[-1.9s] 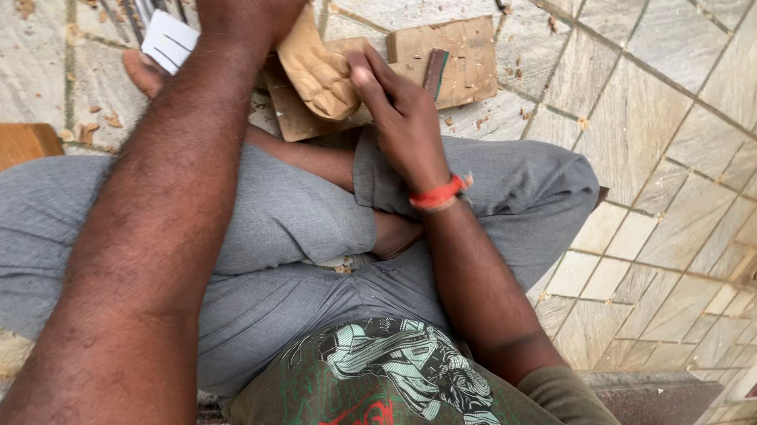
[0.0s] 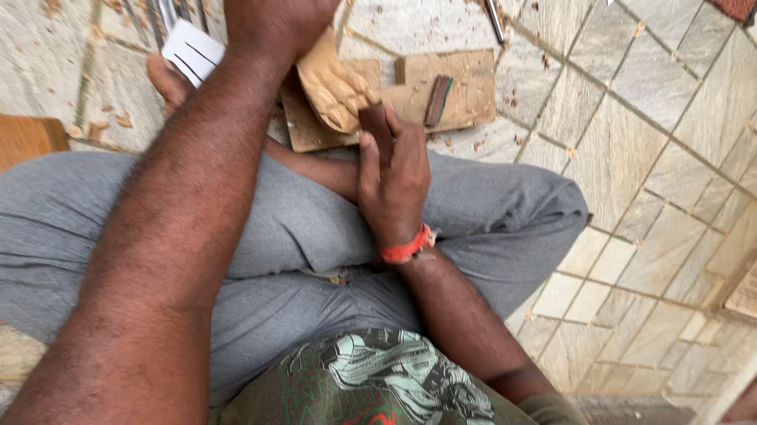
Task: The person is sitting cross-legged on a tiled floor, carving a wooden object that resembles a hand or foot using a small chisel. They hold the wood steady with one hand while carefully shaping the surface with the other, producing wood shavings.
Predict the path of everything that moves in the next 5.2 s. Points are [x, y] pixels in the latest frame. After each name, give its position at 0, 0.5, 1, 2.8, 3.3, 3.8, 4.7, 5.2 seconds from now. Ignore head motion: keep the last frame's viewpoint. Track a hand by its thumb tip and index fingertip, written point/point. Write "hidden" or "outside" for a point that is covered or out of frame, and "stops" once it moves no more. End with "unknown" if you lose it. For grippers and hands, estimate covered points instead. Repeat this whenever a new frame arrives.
carved wooden paw-shaped leg: hidden [322, 58] [319, 59] [321, 59] hidden hidden [339, 69] [393, 131]
flat dark brown sandpaper piece: [374, 122] [375, 109] [374, 97] [346, 127] [347, 97] [364, 122] [502, 103] [473, 99]
right hand: [364, 130]/[385, 104] [375, 125]/[386, 97] [376, 123]/[385, 95] [342, 137]/[343, 113] [347, 120]/[355, 92] [365, 136]/[370, 106] [511, 102]/[502, 81] [480, 98]/[467, 86]

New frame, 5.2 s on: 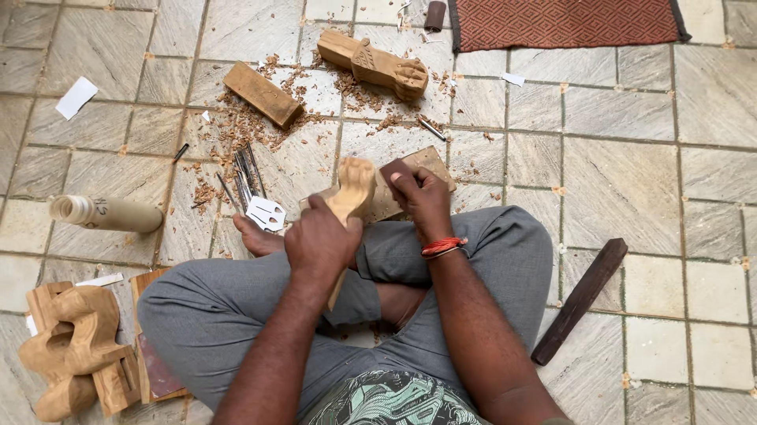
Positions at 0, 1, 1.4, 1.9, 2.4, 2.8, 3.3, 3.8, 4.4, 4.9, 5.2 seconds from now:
carved wooden paw-shaped leg: [341, 210] [372, 256] [366, 253] [368, 253] [368, 258] [361, 255] [341, 252] [326, 232] [314, 215] [314, 201] [313, 204]
flat dark brown sandpaper piece: [395, 176] [352, 195] [356, 209] [353, 216] [372, 219] [353, 206] [363, 200] [364, 203] [352, 187] [351, 186] [354, 175]
left hand: [352, 219]/[314, 209] [356, 233]/[344, 223] [351, 229]/[338, 221] [350, 229]/[341, 222] [351, 230]/[344, 224] [345, 228]/[336, 223] [372, 316]/[352, 268] [343, 275]/[340, 256] [328, 253]/[328, 247] [318, 235]/[327, 229] [318, 237]/[327, 230]
right hand: [394, 173]/[392, 170] [351, 199]/[356, 182] [355, 214]/[357, 201] [352, 216]/[355, 201] [370, 220]/[373, 207] [354, 209]/[362, 195] [364, 200]/[375, 188] [363, 196]/[371, 185] [349, 187]/[364, 175] [346, 181]/[361, 168] [350, 172]/[365, 161]

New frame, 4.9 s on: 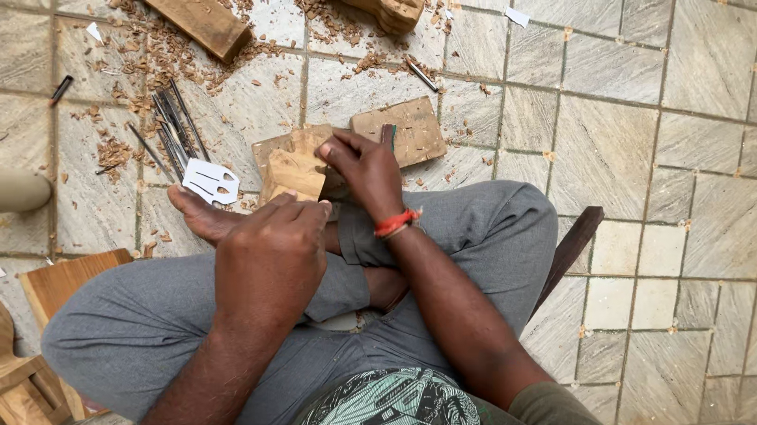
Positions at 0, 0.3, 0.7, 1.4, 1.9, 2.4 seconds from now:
carved wooden paw-shaped leg: [295, 177] [293, 181] [305, 168] [299, 116] [294, 107] [264, 129]
left hand: [302, 222]/[314, 214] [302, 225]/[313, 215] [302, 166]/[276, 146] [295, 133]/[272, 83] [267, 70]/[259, 54] [243, 125]/[236, 113]
right hand: [323, 144]/[337, 127] [328, 133]/[342, 118] [330, 150]/[344, 141] [334, 117]/[356, 107] [345, 117]/[360, 114] [344, 133]/[348, 129]

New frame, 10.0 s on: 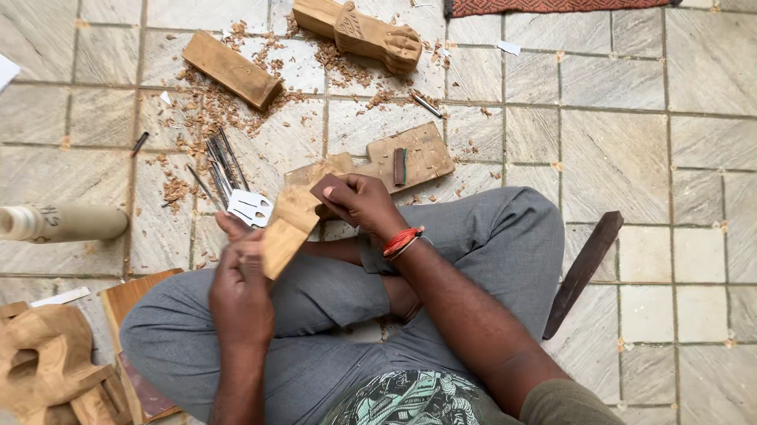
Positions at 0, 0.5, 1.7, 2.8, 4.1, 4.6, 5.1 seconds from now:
carved wooden paw-shaped leg: [293, 215] [316, 234] [330, 217] [329, 218] [331, 202] [318, 170] [313, 163]
flat dark brown sandpaper piece: [330, 191] [338, 214] [329, 201] [336, 209] [359, 165] [352, 166] [329, 163]
left hand: [261, 248]/[255, 230] [340, 294]/[300, 265] [361, 258]/[305, 217] [361, 258]/[305, 223] [346, 247]/[299, 194] [328, 215]/[292, 170] [330, 201]/[288, 169]
right hand: [330, 189]/[328, 184] [340, 215]/[340, 196] [328, 203]/[329, 192] [327, 208]/[330, 198] [356, 174]/[359, 149] [348, 167]/[351, 151] [327, 163]/[331, 151]

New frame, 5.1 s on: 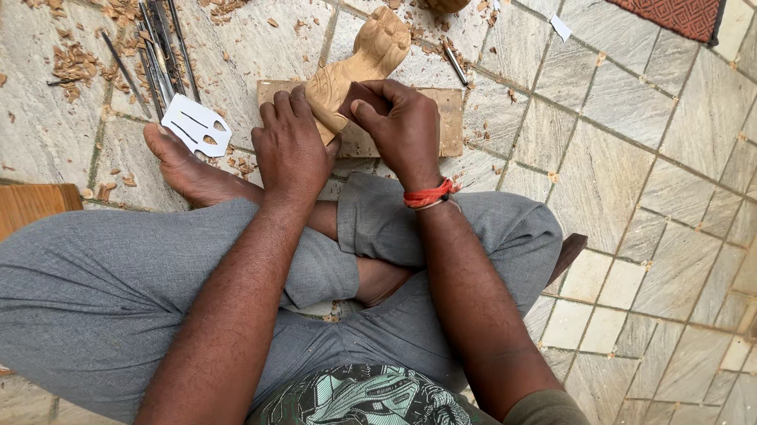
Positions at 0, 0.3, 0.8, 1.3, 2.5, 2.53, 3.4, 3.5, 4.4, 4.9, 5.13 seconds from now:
carved wooden paw-shaped leg: [330, 91] [332, 93] [331, 95] [336, 95] [336, 85] [336, 85] [341, 92] stops
flat dark brown sandpaper piece: [358, 100] [360, 96] [352, 101] [368, 100] [360, 96] [360, 97] [371, 79] [368, 90] [367, 90] [385, 67] [361, 91]
left hand: [337, 145]/[296, 88] [337, 143]/[296, 86] [339, 142]/[302, 91] [339, 146]/[301, 93] [340, 142]/[300, 89] [341, 142]/[300, 90] [343, 146]/[307, 93] [343, 149]/[308, 95] stops
right hand: [358, 101]/[365, 85] [360, 99]/[366, 81] [352, 108]/[352, 93] [364, 99]/[372, 84] [366, 86]/[369, 83] [365, 84]/[368, 82] [367, 75]/[373, 81] [366, 76]/[375, 80] [364, 80]/[374, 84] [373, 77]/[398, 52] [367, 106]/[369, 86]

